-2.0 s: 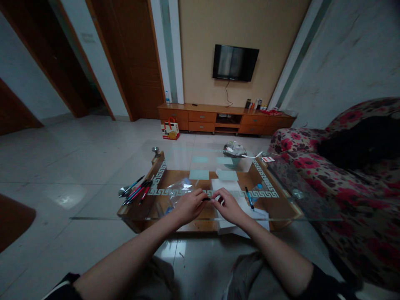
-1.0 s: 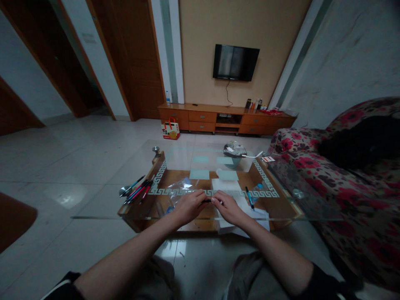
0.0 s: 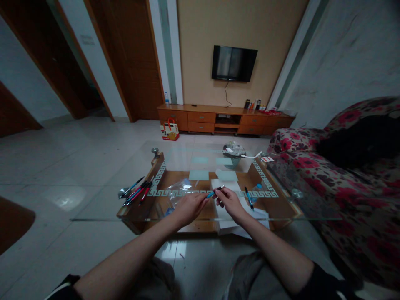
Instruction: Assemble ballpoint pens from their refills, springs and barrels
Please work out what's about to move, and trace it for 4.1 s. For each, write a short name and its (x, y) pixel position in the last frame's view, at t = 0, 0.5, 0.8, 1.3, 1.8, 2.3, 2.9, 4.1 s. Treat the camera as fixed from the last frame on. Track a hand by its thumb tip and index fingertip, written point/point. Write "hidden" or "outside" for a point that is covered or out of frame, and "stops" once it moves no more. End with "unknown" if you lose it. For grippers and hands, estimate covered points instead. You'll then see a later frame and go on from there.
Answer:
blue pen with black grip: (212, 194) (217, 197) (216, 198) (215, 196) (245, 184) (242, 186) (238, 182) (239, 187)
left hand: (207, 200)/(210, 197) (211, 217)/(216, 201) (211, 217)/(215, 203) (211, 216)/(214, 200) (185, 191)/(184, 187) (174, 188)/(175, 186) (169, 191)/(170, 187) (128, 194)/(128, 192)
right hand: (218, 190)/(216, 194) (222, 187)/(224, 196) (220, 189)/(222, 197) (213, 192)/(216, 195) (246, 189)/(245, 189) (245, 192)/(245, 193) (237, 185)/(238, 185) (222, 191)/(220, 192)

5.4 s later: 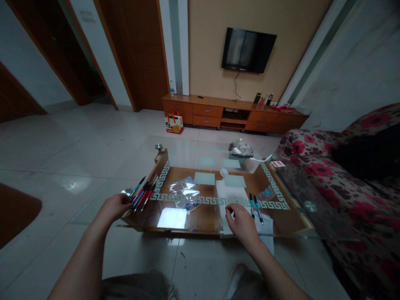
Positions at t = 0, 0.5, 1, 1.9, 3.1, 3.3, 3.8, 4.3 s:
red pen barrel: hidden hidden (168, 183) (203, 209) stops
black pen grip section: hidden hidden (178, 173) (216, 210) stops
right hand: (230, 211)/(227, 212) (230, 211)/(227, 212) (223, 210)/(220, 212) (221, 204)/(223, 216) stops

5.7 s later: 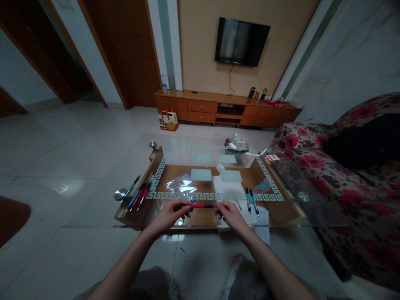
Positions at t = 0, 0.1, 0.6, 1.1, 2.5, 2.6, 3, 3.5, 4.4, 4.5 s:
left hand: (190, 207)/(192, 206) (190, 208)/(192, 206) (190, 208)/(194, 208) (189, 206)/(192, 206) (192, 214)/(196, 210) (192, 215)/(196, 210) (192, 215)/(197, 211) (192, 214)/(197, 210) (191, 211)/(195, 217) (191, 210)/(194, 217)
right hand: (217, 202)/(216, 212) (217, 202)/(216, 211) (218, 203)/(216, 204) (225, 207)/(222, 207) (214, 208)/(210, 210) (211, 211)/(207, 214) (211, 212)/(208, 212) (211, 211)/(208, 210) stops

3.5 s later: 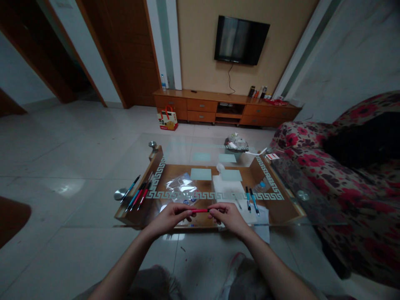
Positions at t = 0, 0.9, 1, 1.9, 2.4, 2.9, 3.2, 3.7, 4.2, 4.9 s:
red pen barrel: (199, 211) (198, 210) (198, 210) (197, 211) (195, 205) (193, 202) (193, 202) (193, 203) (194, 205) (198, 214)
black pen grip section: (210, 211) (210, 209) (210, 209) (209, 210) (208, 203) (205, 199) (205, 200) (205, 201) (207, 204) (210, 215)
left hand: (192, 213)/(197, 210) (191, 210)/(195, 216) (191, 210)/(194, 217) (190, 210)/(192, 219) (186, 205)/(189, 211) (184, 203)/(189, 207) (184, 203)/(189, 207) (185, 203)/(189, 207) (187, 205)/(191, 208) (191, 215)/(195, 211)
right hand: (211, 211)/(208, 209) (211, 210)/(207, 209) (211, 210)/(207, 208) (210, 211)/(206, 209) (223, 200)/(220, 199) (227, 201)/(224, 199) (226, 205)/(220, 197) (227, 206)/(220, 198) (233, 198)/(231, 190) (214, 206)/(214, 225)

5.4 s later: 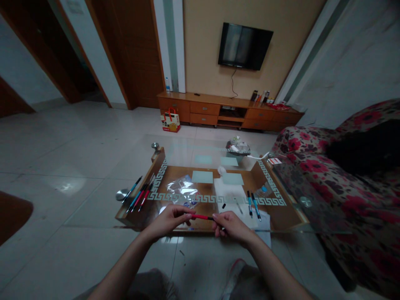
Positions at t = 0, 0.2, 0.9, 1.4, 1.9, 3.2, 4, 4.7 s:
left hand: (192, 216)/(196, 214) (192, 216)/(196, 214) (192, 217)/(196, 216) (192, 213)/(194, 221) (192, 213)/(195, 224) (193, 215)/(196, 226) (193, 216)/(193, 219) (192, 214)/(194, 221)
right hand: (214, 213)/(214, 230) (214, 213)/(213, 228) (213, 214)/(212, 227) (212, 216)/(212, 228) (212, 219)/(211, 218) (216, 214)/(214, 211) stops

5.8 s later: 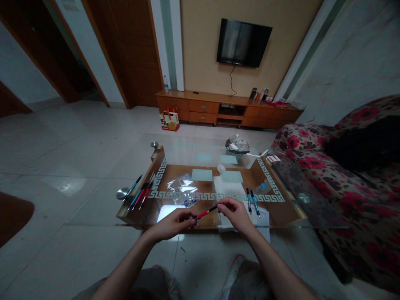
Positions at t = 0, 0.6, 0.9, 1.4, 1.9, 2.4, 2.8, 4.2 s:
red pen barrel: (202, 215) (202, 210) (201, 211) (198, 209) (196, 208) (196, 208) (196, 208) (200, 212)
black pen grip section: (213, 208) (220, 197) (217, 197) (235, 188) (230, 200) (229, 201) (229, 200) (228, 204)
left hand: (196, 222)/(199, 221) (198, 219)/(201, 216) (199, 221)/(202, 216) (198, 218)/(199, 212) (194, 217)/(196, 211) (196, 217)/(197, 213) (195, 217)/(197, 212) (195, 220)/(200, 218)
right hand: (219, 205)/(218, 205) (226, 195)/(224, 193) (224, 194)/(221, 192) (240, 186)/(237, 184) (231, 200)/(228, 198) (231, 202)/(227, 197) (231, 203)/(227, 197) (217, 220)/(211, 205)

